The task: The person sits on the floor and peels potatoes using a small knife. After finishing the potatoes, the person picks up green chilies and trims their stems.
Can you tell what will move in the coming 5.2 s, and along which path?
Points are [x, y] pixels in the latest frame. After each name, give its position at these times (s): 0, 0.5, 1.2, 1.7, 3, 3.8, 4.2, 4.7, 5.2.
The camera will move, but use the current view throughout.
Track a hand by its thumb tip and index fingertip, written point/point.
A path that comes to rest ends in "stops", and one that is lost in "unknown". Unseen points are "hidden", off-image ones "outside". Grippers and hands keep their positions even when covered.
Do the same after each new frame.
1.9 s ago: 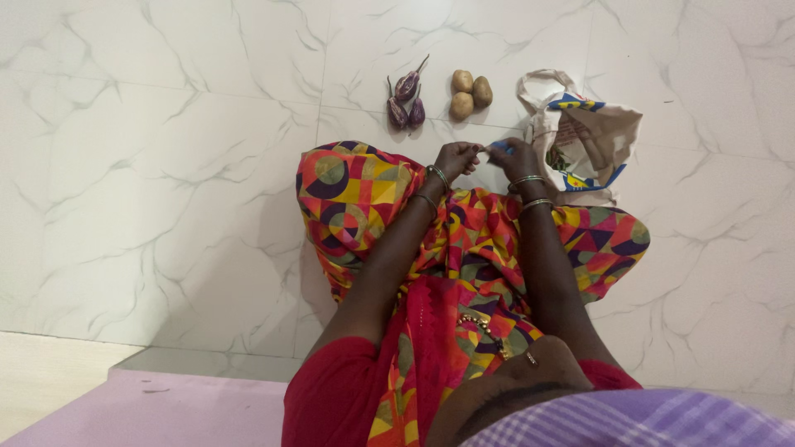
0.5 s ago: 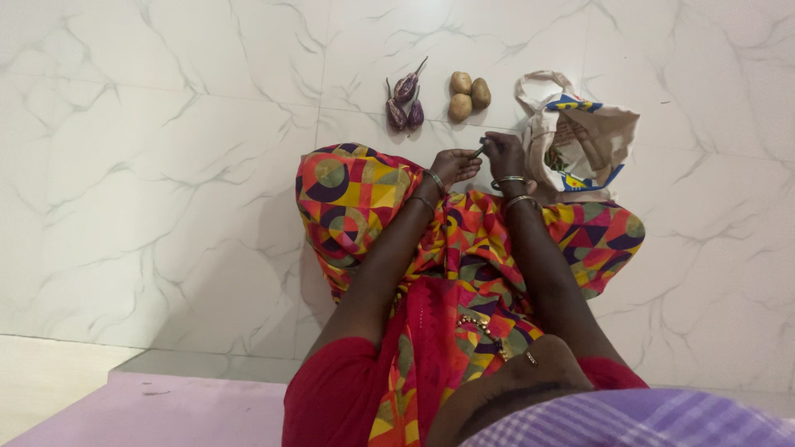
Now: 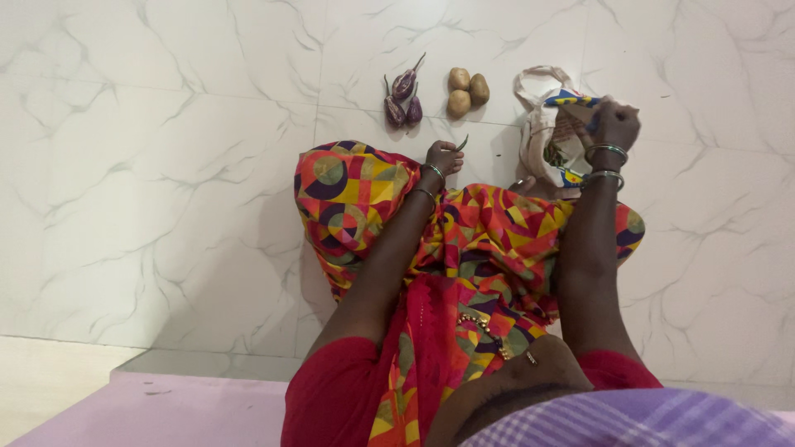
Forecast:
small blue cloth: hidden hidden hidden [507, 152] [490, 124] [478, 135] [481, 134] [489, 127] [474, 143]
green chili: hidden hidden [580, 108] [494, 137] [470, 135] [468, 133] [473, 140] [483, 145] [465, 145]
left hand: [465, 148]/[457, 140] [456, 153]/[453, 138] [469, 150]/[471, 145] [453, 121]/[471, 128] [471, 140]/[474, 141] [467, 136]/[468, 134] [473, 143]/[476, 136] [475, 145]/[481, 143] [477, 145]/[472, 147]
right hand: [606, 95]/[609, 104] [553, 138]/[566, 118] [573, 113]/[574, 106] [502, 139]/[503, 137] [483, 129]/[490, 118] [480, 137]/[480, 126] [482, 136]/[484, 127] [495, 121]/[491, 121] [470, 152]/[473, 144]

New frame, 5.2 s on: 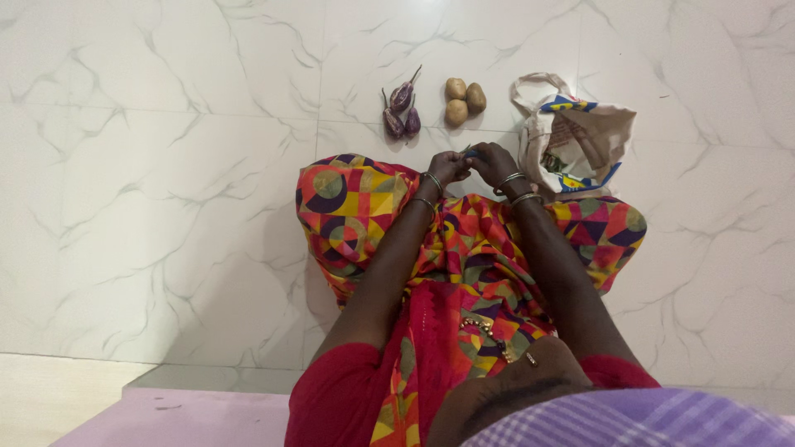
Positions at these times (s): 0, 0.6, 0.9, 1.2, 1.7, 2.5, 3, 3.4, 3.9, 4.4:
small blue cloth: [472, 153] [490, 153] [508, 143] [478, 163] [471, 157] [496, 141] [470, 160] [488, 159] hidden hidden
green chili: [463, 155] [469, 161] [472, 164] [470, 167] [475, 165] [482, 163] [463, 159] [459, 151] stops
left hand: [475, 154]/[471, 156] [479, 166]/[480, 155] [473, 169]/[473, 165] [473, 171]/[469, 167] [474, 166]/[469, 156] [481, 170]/[483, 162] [466, 151]/[467, 159] [452, 141]/[454, 150] [447, 147]/[446, 147] [454, 151]/[450, 154]
right hand: [468, 162]/[471, 153] [477, 162]/[484, 156] [492, 147]/[497, 146] [477, 162]/[474, 159] [472, 155]/[467, 149] [497, 139]/[496, 130] [469, 162]/[466, 152] [473, 156]/[481, 161] [597, 105]/[599, 112] [549, 139]/[563, 126]

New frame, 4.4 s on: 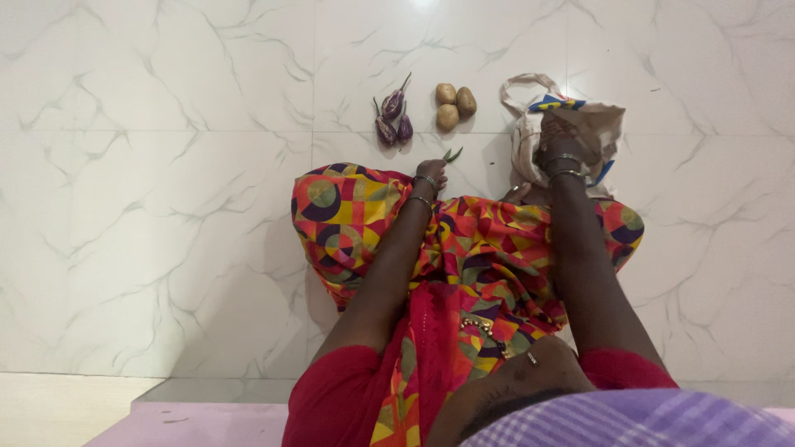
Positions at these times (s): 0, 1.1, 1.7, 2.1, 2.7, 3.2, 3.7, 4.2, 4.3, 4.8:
green chili: hidden [476, 152] [462, 163] [459, 162] hidden hidden hidden [456, 167] [457, 168] [461, 172]
left hand: [448, 157]/[444, 160] [473, 155]/[476, 156] [464, 154]/[467, 157] [462, 157]/[464, 155] [466, 169]/[473, 168] [471, 175]/[477, 175] [465, 167]/[470, 158] [464, 164]/[461, 169] [465, 166]/[460, 171] [456, 183]/[458, 178]
right hand: [542, 140]/[554, 126] [475, 154]/[480, 158] [471, 155]/[473, 146] [462, 169]/[465, 159] [465, 163]/[470, 153] [467, 161]/[474, 155] [459, 167]/[457, 164] [461, 172]/[457, 166] [462, 175]/[461, 174] [467, 175]/[470, 173]

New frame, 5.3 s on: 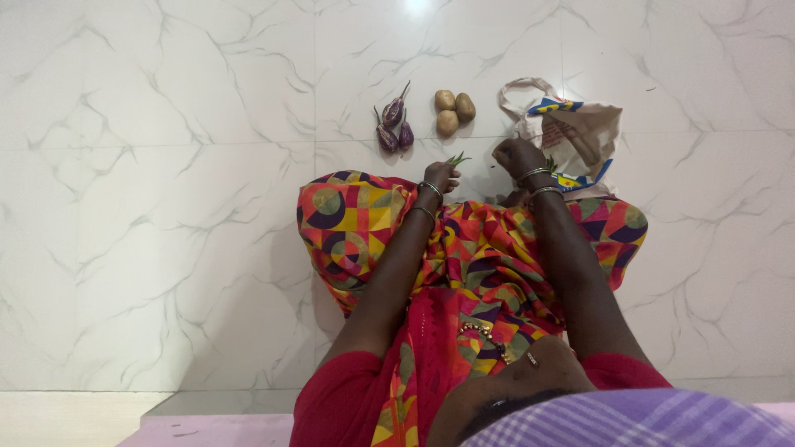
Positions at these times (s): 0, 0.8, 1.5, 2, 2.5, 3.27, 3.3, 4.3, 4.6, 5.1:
green chili: [461, 161] [463, 174] [468, 179] [470, 174] [472, 171] [470, 164] [468, 165] [463, 180] [459, 174] [460, 173]
left hand: [453, 162]/[457, 163] [471, 177]/[472, 178] [470, 176]/[467, 182] [478, 166]/[475, 192] [476, 166]/[472, 190] [470, 161]/[473, 172] [471, 162]/[473, 173] [464, 177]/[464, 177] [462, 176]/[465, 175] [460, 178]/[463, 169]
right hand: [495, 156]/[499, 154] [464, 178]/[465, 172] [471, 187]/[468, 180] [470, 183]/[470, 166] [473, 182]/[472, 162] [472, 162]/[477, 156] [471, 163]/[474, 158] [467, 174]/[463, 166] [462, 175]/[461, 168] [464, 179]/[461, 173]

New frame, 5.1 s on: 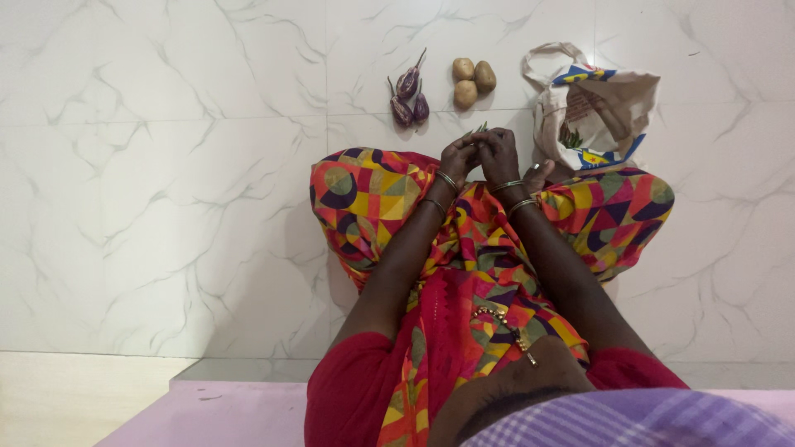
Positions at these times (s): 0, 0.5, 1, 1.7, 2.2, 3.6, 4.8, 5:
small blue cloth: [484, 143] [482, 149] [510, 130] [502, 136] [504, 134] [493, 145] [595, 123] hidden
green chili: [477, 139] [473, 143] [483, 134] [482, 152] [484, 147] [477, 150] [453, 138] [451, 138]
left hand: [476, 144]/[480, 135] [472, 145]/[475, 138] [475, 144]/[481, 145] [483, 151]/[484, 154] [482, 143]/[486, 158] [481, 151]/[477, 159] [457, 137]/[457, 143] [489, 145]/[487, 154]
right hand: [481, 146]/[478, 139] [476, 151]/[480, 138] [513, 123]/[514, 118] [490, 134]/[492, 129] [493, 134]/[495, 127] [481, 154]/[479, 146] [593, 117]/[599, 104] [566, 127]/[573, 109]

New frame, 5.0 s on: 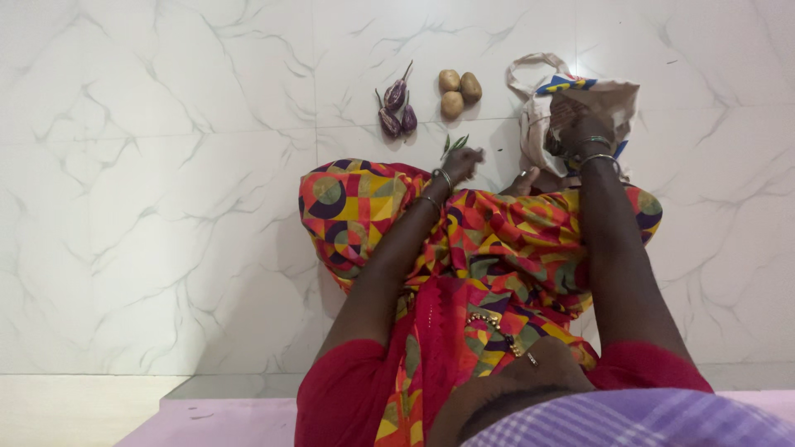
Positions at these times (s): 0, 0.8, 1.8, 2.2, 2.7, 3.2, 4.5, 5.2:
reddish green chili: hidden hidden [503, 125] [497, 129] [484, 146] [471, 162] [461, 152] [467, 155]
left hand: [485, 150]/[484, 159] [517, 208]/[508, 210] [505, 367]/[514, 380] [508, 394]/[532, 399] [506, 158]/[517, 144] [472, 160]/[474, 167] [466, 156]/[469, 153] [464, 142]/[471, 160]
right hand: [562, 131]/[569, 113] [563, 123]/[570, 97] [506, 131]/[511, 138] [499, 132]/[506, 139] [484, 154]/[488, 148] [475, 163]/[477, 159] [465, 155]/[460, 146] [472, 162]/[469, 158]

